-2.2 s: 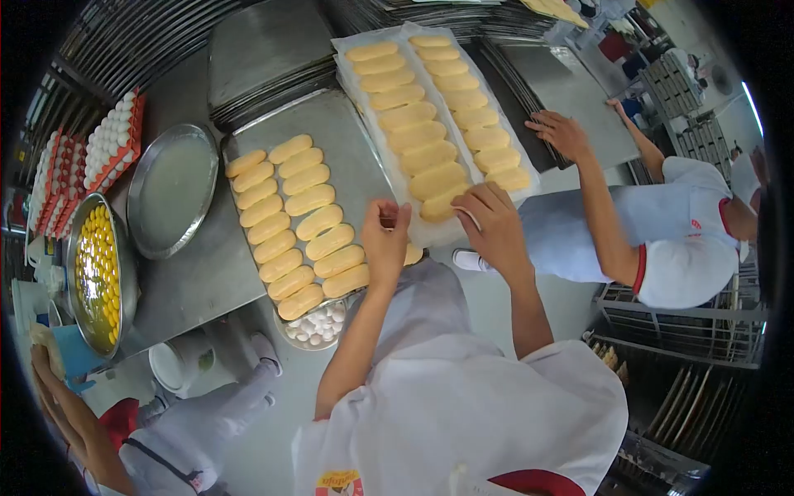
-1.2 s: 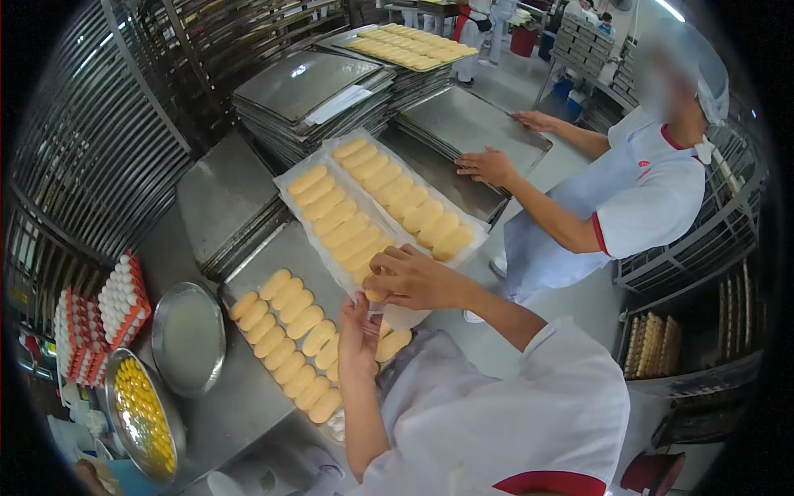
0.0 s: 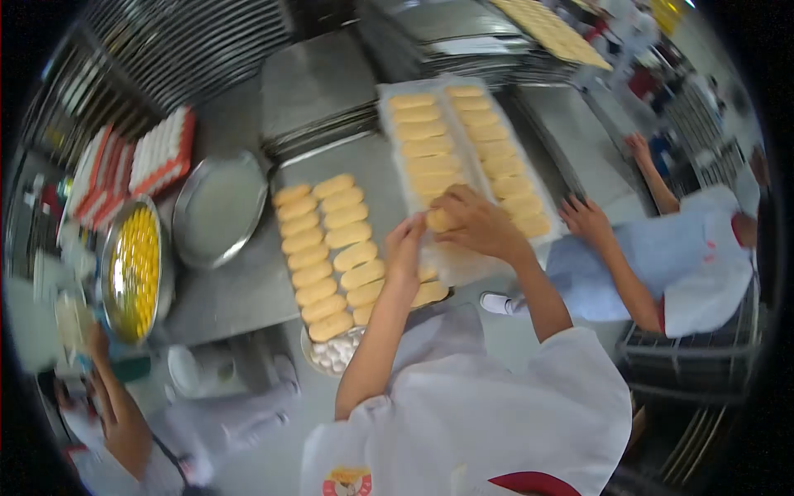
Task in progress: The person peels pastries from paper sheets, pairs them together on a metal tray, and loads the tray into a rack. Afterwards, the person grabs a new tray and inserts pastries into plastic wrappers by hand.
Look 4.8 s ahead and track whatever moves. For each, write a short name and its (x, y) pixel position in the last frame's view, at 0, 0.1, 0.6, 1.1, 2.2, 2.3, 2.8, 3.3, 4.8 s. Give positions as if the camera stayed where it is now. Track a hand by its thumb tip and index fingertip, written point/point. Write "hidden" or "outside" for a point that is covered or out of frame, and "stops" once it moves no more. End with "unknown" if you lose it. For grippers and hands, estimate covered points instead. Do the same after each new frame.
white paper sheet: (428, 174) (431, 176) (433, 178) (432, 175) (435, 178) (436, 179) (443, 181) (414, 84) (283, 293)
oval yellow pastry: (444, 219) (445, 221) (463, 200) (463, 220) (491, 186) (491, 187) (532, 173) (524, 235) (406, 261)
oval yellow pastry: (440, 202) (440, 204) (447, 204) (440, 226) (465, 186) (464, 186) (514, 160) (498, 227) (390, 243)
oval yellow pastry: (418, 122) (418, 122) (418, 122) (418, 122) (418, 122) (418, 122) (418, 122) hidden (298, 292)
oval yellow pastry: (416, 114) (416, 114) (416, 114) (416, 114) (416, 114) (416, 114) (416, 114) hidden (285, 275)
oval yellow pastry: (412, 100) (412, 100) (412, 100) (412, 100) (412, 100) (412, 100) (412, 100) hidden (273, 266)
left hand: (419, 220)/(426, 217) (420, 220)/(430, 218) (419, 218)/(430, 216) (422, 223)/(422, 213) (423, 215)/(423, 211) (421, 205)/(429, 206) (425, 189)/(441, 197) (355, 73)/(371, 62) (252, 312)/(259, 298)
right hand: (442, 239)/(437, 214) (444, 239)/(438, 213) (447, 223)/(443, 196) (456, 238)/(450, 210) (470, 194)/(472, 172) (470, 194)/(471, 172) (510, 170)/(516, 160) (492, 238)/(499, 219) (402, 244)/(388, 228)

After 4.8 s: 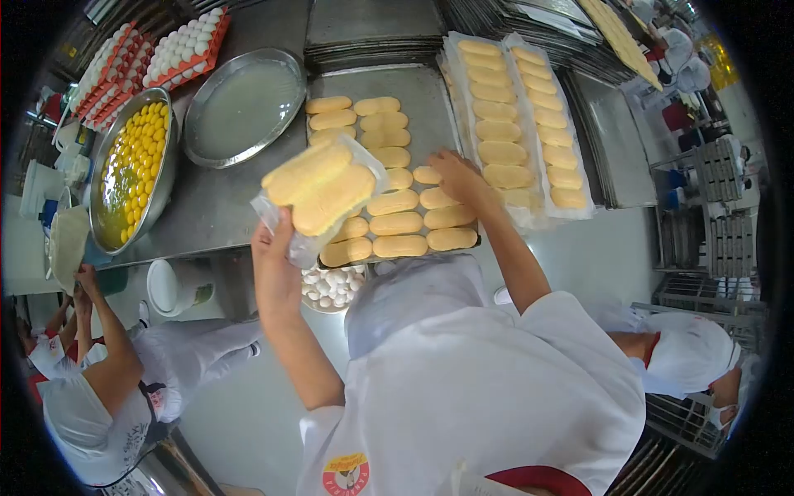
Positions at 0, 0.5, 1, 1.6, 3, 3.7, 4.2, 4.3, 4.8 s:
white paper sheet: (320, 196) (318, 221) (331, 231) (351, 226) (350, 232) (364, 230) (371, 238) (377, 235) (387, 231)
oval yellow pastry: hidden (349, 226) (336, 219) (394, 171) (396, 142) hidden hidden hidden hidden
oval yellow pastry: hidden hidden hidden hidden (356, 232) (362, 235) (369, 234) (372, 232) (383, 203)
oval yellow pastry: (334, 200) hidden hidden hidden hidden hidden hidden hidden (348, 213)
oval yellow pastry: (315, 182) hidden hidden hidden (330, 220) hidden hidden hidden (339, 204)
oval yellow pastry: (301, 171) (300, 219) (298, 225) (305, 220) (317, 208) (330, 204) (330, 201) (333, 201) (335, 196)
left hand: (283, 210)/(290, 197) (327, 223)/(336, 219) (326, 224)/(341, 219) (342, 219)/(344, 218) (324, 252)/(334, 237) (335, 245)/(347, 232) (338, 242)/(347, 232) (339, 238)/(348, 229) (345, 235)/(353, 231)
right hand: (442, 179)/(431, 159) (353, 259)/(314, 215) (367, 215)/(343, 201) (390, 167)/(389, 153) (404, 165)/(393, 151) (378, 254)/(354, 236) (382, 253)/(359, 228) (384, 253)/(361, 228) (382, 229)/(370, 195)

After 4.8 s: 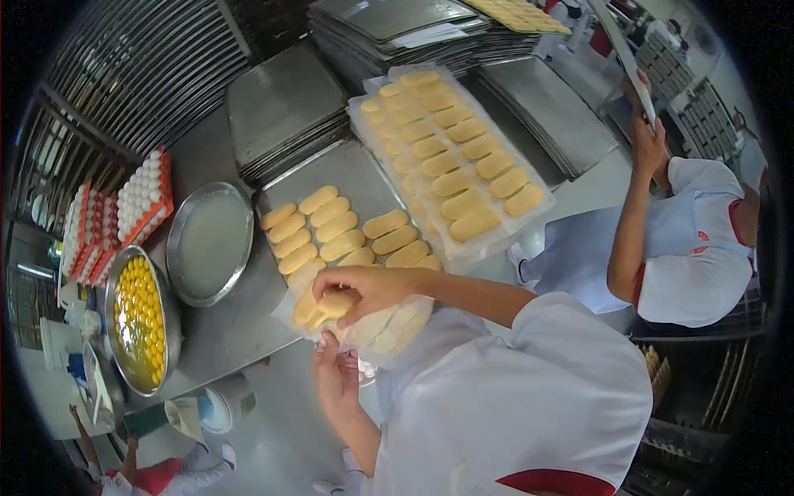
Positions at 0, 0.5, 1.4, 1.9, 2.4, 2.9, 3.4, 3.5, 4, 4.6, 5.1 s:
white paper sheet: (357, 317) (348, 329) (344, 335) (359, 344) (358, 342) (336, 329) (326, 324) (329, 319) (332, 317) (330, 316) (345, 328)
oval yellow pastry: (335, 304) (358, 200) (375, 209) (376, 209) (376, 209) (376, 209) hidden hidden hidden hidden hidden
oval yellow pastry: hidden (335, 330) (350, 358) (356, 348) (345, 341) (337, 289) (353, 197) (355, 194) (366, 193) (355, 201) (355, 201)
oval yellow pastry: hidden (328, 326) (346, 342) (339, 332) (340, 321) (338, 320) hidden hidden hidden (317, 313) (325, 322)
oval yellow pastry: (323, 312) (323, 318) (335, 327) (329, 320) (334, 315) (333, 312) hidden hidden hidden hidden hidden
oval yellow pastry: (305, 304) (306, 302) (308, 295) (307, 291) stops
left hand: (323, 335)/(330, 327) (333, 352)/(337, 341) (335, 366)/(345, 357) (331, 358)/(335, 350) (324, 345)/(328, 343) (333, 355)/(331, 348) (334, 362)/(326, 356) (334, 357)/(328, 349) (329, 351)/(322, 340) (314, 333)/(315, 327) (317, 326)/(316, 324)
right hand: (343, 326)/(322, 302) (358, 205)/(346, 185) (372, 200)/(366, 197) (340, 316)/(325, 305) (349, 345)/(338, 337) (338, 283)/(331, 267) (354, 197)/(345, 187) (360, 197)/(352, 186) (368, 183)/(360, 183) (329, 320)/(314, 314) (337, 327)/(318, 315)

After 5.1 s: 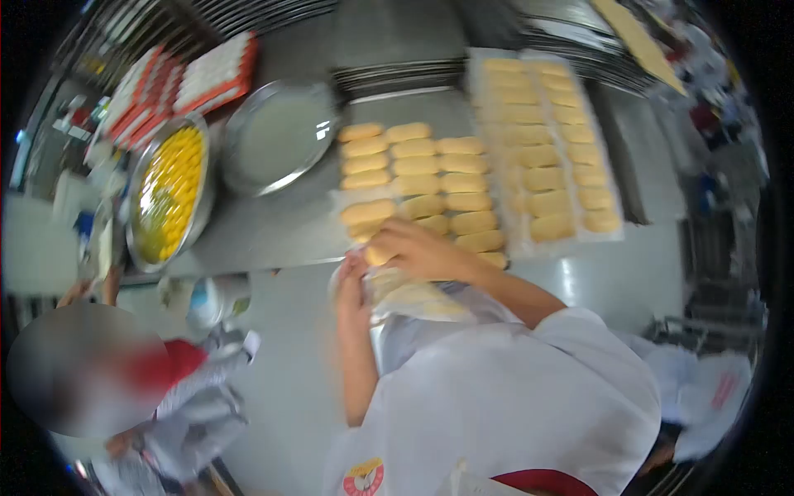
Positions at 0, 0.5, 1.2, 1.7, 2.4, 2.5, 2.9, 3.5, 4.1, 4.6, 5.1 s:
oval yellow pastry: (385, 253) (422, 107) (455, 127) (452, 131) (452, 131) (452, 131) (452, 131) (452, 131) hidden hidden hidden
oval yellow pastry: hidden (386, 250) (385, 250) (381, 248) (368, 242) (368, 242) (373, 228) (423, 93) (444, 117) stops
oval yellow pastry: (367, 212) (364, 218) (364, 215) (355, 217) (351, 210) (351, 215) (355, 216) (350, 220) (346, 213) (346, 200) (343, 208)
left hand: (364, 254)/(363, 251) (369, 271)/(368, 265) (362, 265)/(366, 262) (358, 252)/(368, 253) (358, 242)/(365, 242) (360, 243)/(367, 243) (360, 250)/(364, 249) (361, 266)/(362, 268) (347, 251)/(344, 251) (350, 228)/(351, 234) (341, 216)/(343, 215)
right hand: (390, 262)/(377, 243) (423, 118)/(419, 99) (461, 125)/(454, 114) (462, 127)/(450, 118) (374, 257)/(362, 233) (376, 260)/(363, 235) (379, 244)/(370, 221) (422, 111)/(422, 91) (448, 117)/(439, 108) (358, 197)/(347, 188) (359, 219)/(346, 203)

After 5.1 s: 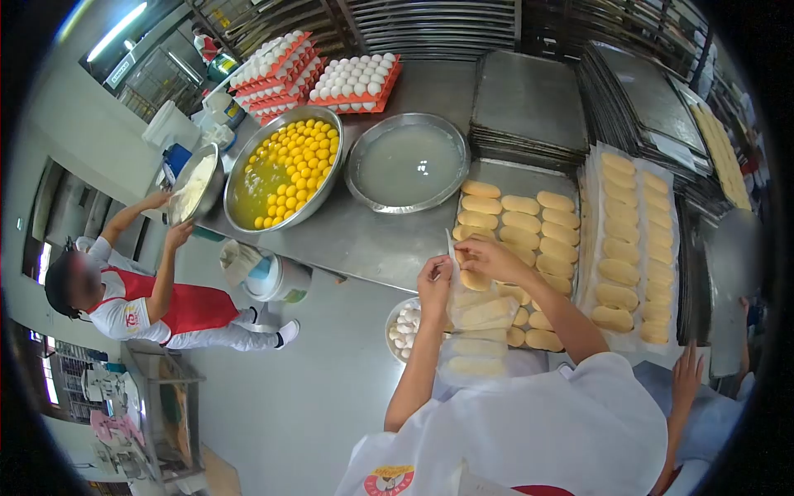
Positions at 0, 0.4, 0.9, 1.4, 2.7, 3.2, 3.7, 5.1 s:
white paper sheet: (479, 310) (480, 310) (483, 311) (484, 305) (467, 293) (447, 293) (455, 298) (390, 290)
oval yellow pastry: (476, 279) (477, 279) (479, 281) (479, 271) (457, 267) (431, 280) (445, 259) (520, 190)
oval yellow pastry: (464, 255) (468, 253) (476, 255) (478, 246) (512, 190) (480, 175) stops
left hand: (452, 260)/(452, 260) (460, 261)/(460, 260) (457, 261)/(461, 264) (461, 258)/(457, 255) (453, 279)/(440, 263) (428, 288)/(415, 277) (426, 265)/(433, 263) (352, 294)/(349, 283)
right hand: (467, 268)/(460, 250) (470, 267)/(468, 244) (480, 265)/(471, 246) (479, 260)/(473, 237) (513, 175)/(504, 176) (487, 179)/(476, 163) (454, 265)/(442, 246) (476, 220)/(464, 204)

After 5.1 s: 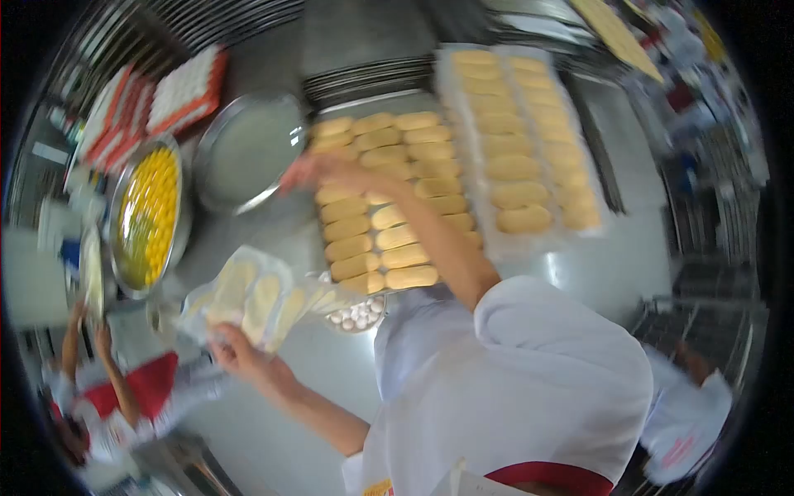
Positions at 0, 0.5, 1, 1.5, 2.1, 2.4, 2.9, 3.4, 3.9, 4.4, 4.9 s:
white paper sheet: (258, 300) (339, 241) (382, 280) (559, 262) (588, 164) (570, 140) (548, 113) (553, 107) hidden hidden hidden
metal baking tray with pastries: (391, 188) (391, 188) (391, 188) (391, 188) (391, 188) (391, 188) (391, 188) (391, 188) (393, 193) (390, 201) (391, 213)
left hand: (221, 325)/(219, 312) (285, 265)/(273, 227) (311, 262)/(302, 220) (551, 252)/(547, 230) (573, 116)/(566, 111) (557, 100)/(555, 90) (499, 86)/(496, 81) (311, 241)/(301, 235) (334, 292)/(330, 292) (332, 300)/(328, 295) (340, 309)/(338, 303)
right hand: (313, 184)/(297, 172) (410, 323)/(402, 305) (435, 328)/(437, 320) (572, 296)/(573, 290) (608, 190)/(611, 179) (564, 166)/(566, 147) (559, 125)/(561, 109) (562, 158)/(562, 147) (483, 313)/(488, 307) (435, 309)/(433, 305) (518, 294)/(519, 288)

